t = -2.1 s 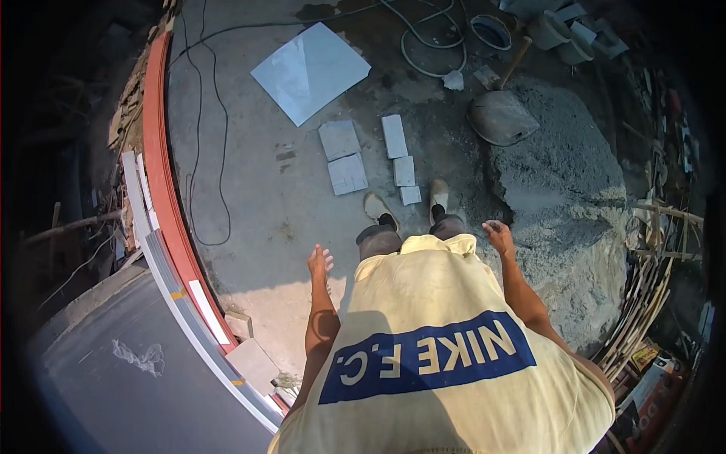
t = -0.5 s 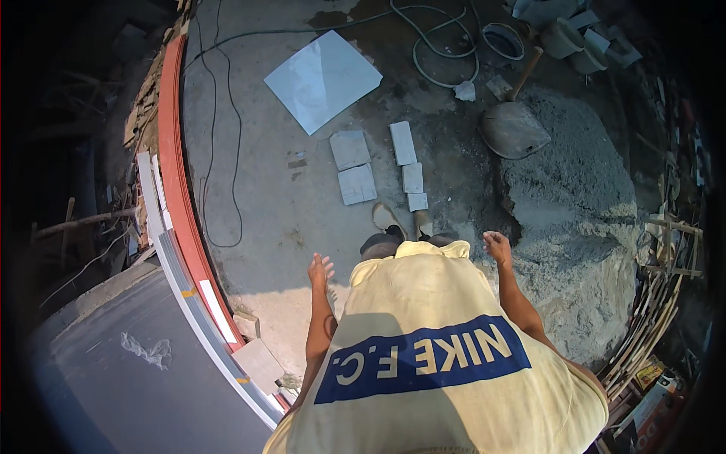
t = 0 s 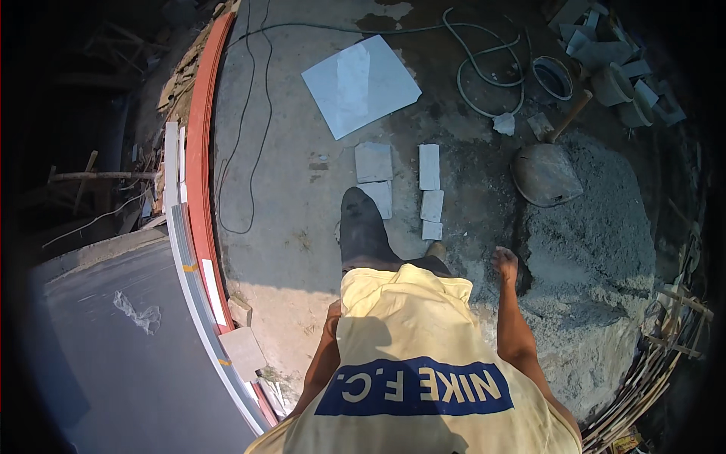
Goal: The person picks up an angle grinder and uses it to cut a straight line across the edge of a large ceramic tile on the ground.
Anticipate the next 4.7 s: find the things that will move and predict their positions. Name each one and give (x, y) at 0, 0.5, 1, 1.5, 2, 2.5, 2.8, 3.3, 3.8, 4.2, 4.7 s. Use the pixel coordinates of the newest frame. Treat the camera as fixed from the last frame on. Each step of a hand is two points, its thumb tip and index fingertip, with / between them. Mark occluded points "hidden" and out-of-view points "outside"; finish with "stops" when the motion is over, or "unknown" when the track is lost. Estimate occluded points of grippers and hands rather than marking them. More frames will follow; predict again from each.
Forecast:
large white ceramic tile: (361, 86) (361, 86) (359, 87) (356, 84) (359, 102) (401, 165) (403, 175) (402, 174) (402, 172) (403, 170) (396, 178)
left hand: (338, 294)/(339, 297) (282, 137)/(278, 145) (322, 102)/(317, 112) (315, 89)/(321, 93) (335, 122)/(336, 120) (375, 227)/(375, 221) (392, 246)/(391, 240) (393, 241)/(394, 240) (376, 230)/(372, 239) (350, 179)/(350, 187) (344, 204)/(347, 209)
right hand: (496, 249)/(496, 248) (393, 154)/(391, 161) (405, 117)/(402, 122) (410, 110)/(407, 116) (440, 133)/(438, 138) (471, 174)/(471, 185) (472, 176)/(473, 188) (468, 176)/(467, 186) (468, 179)/(468, 189) (463, 182)/(464, 190) (457, 186)/(458, 194)

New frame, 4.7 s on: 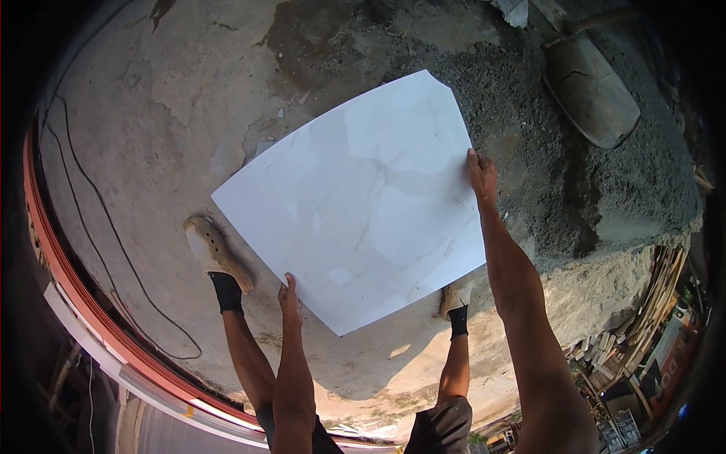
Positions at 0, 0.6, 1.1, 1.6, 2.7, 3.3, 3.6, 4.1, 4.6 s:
large white ceramic tile: (358, 202) (370, 212) (365, 206) (364, 201) (388, 200) (388, 197) (382, 223) stops
left hand: (287, 275)/(295, 276) (299, 277)/(303, 275) (295, 270)/(301, 272) (279, 257)/(282, 261) (378, 128)/(359, 111) (401, 73)/(390, 63) (290, 215)/(273, 200) outside outside/(252, 452)
right hand: (472, 152)/(473, 161) (486, 165)/(487, 183) (483, 158)/(484, 177) (466, 193)/(486, 186) (503, 258)/(484, 262) (493, 275)/(471, 271) (489, 396)/(471, 397) (576, 334)/(558, 333) outside/(516, 424)

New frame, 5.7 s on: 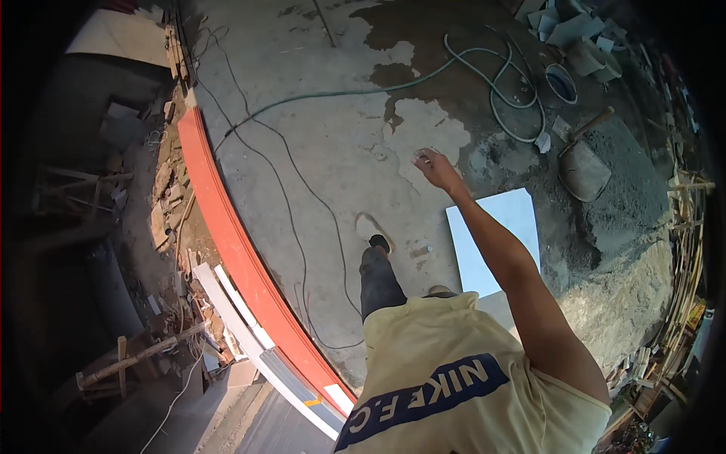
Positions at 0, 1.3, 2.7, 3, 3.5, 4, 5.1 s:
teal corded angle grinder: hidden (156, 45) (156, 45) (156, 45) (158, 47) (158, 40) (234, 3)
left hand: (354, 384)/(353, 383) (246, 144)/(248, 149) (163, 49)/(160, 56) (164, 41)/(159, 51) (164, 50)/(159, 56) (161, 45)/(155, 51) (226, 9)/(235, 2)
right hand: (418, 167)/(419, 159) (190, 49)/(194, 48) outside (199, 9)/(203, 9) (199, 13)/(201, 15) (188, 14)/(190, 16) (184, 90)/(186, 93)

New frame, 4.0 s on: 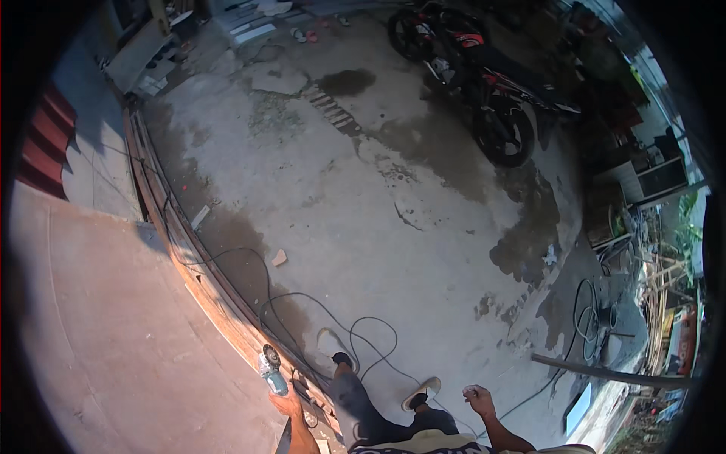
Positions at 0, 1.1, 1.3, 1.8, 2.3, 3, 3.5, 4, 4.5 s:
teal corded angle grinder: (275, 377) (539, 373) (563, 379) (577, 398) (571, 423) (599, 434) (609, 443) (619, 436) (633, 422)
left hand: (288, 383)/(269, 390) (525, 377)/(528, 360) (549, 385)/(553, 369) (568, 401)/(570, 389) (565, 425)/(566, 415) (592, 436)/(591, 430) (603, 445)/(602, 440) (614, 439)/(613, 434) (627, 424)/(624, 420)
right hand: (465, 391)/(465, 390) outside outside outside outside outside outside (610, 441)/(609, 437) (628, 424)/(626, 420)

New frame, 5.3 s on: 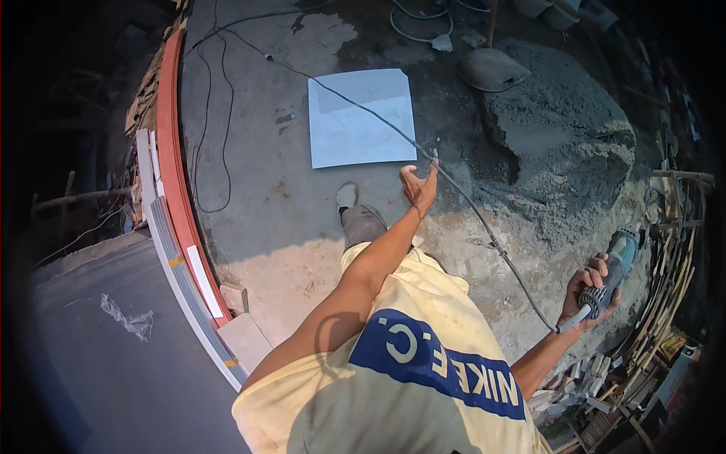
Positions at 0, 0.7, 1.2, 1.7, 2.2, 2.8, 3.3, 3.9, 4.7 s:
teal corded angle grinder: (613, 268) (596, 240) (540, 170) (486, 198) (475, 210) (447, 212) (443, 214) (444, 212) (454, 139)
left hand: (438, 170)/(410, 156) (260, 312)/(259, 311) (308, 236)/(300, 236) (343, 373)/(345, 374) (327, 196)/(327, 202) (328, 153)/(312, 156) (326, 155)/(316, 156) (320, 164)/(308, 164) (462, 144)/(449, 145)
right hand: (617, 293)/(607, 255) (594, 251)/(586, 234) (521, 182)/(521, 181) (477, 220)/(478, 218) (466, 230)/(469, 230) (443, 225)/(447, 227) (439, 225)/(441, 227) (435, 220)/(448, 224) (451, 163)/(467, 163)

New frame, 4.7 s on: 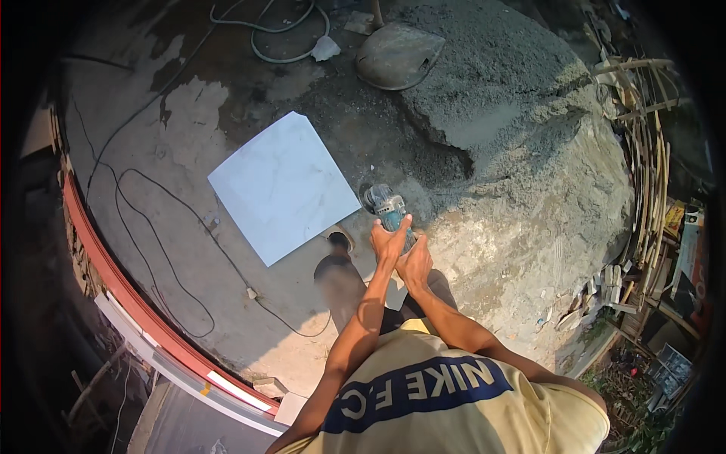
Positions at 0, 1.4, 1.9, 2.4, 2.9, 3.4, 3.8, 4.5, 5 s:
teal corded angle grinder: (390, 212) (497, 216) (494, 214) (472, 212) (372, 162) (392, 166) (393, 158) (339, 110) (345, 111)
left hand: (402, 216)/(388, 220) (517, 226)/(495, 221) (518, 224)/(492, 227) (493, 231)/(473, 223) (338, 209)/(334, 211) (295, 143)/(280, 138) (411, 235)/(414, 235) (293, 138)/(276, 137) (342, 153)/(334, 144)
right hand: (400, 246)/(417, 237) (485, 245)/(498, 232) (482, 245)/(497, 231) (462, 237)/(477, 222) (367, 182)/(372, 177) (389, 177)/(392, 177) (393, 171)/(393, 175) (339, 121)/(343, 121) (345, 122)/(349, 121)

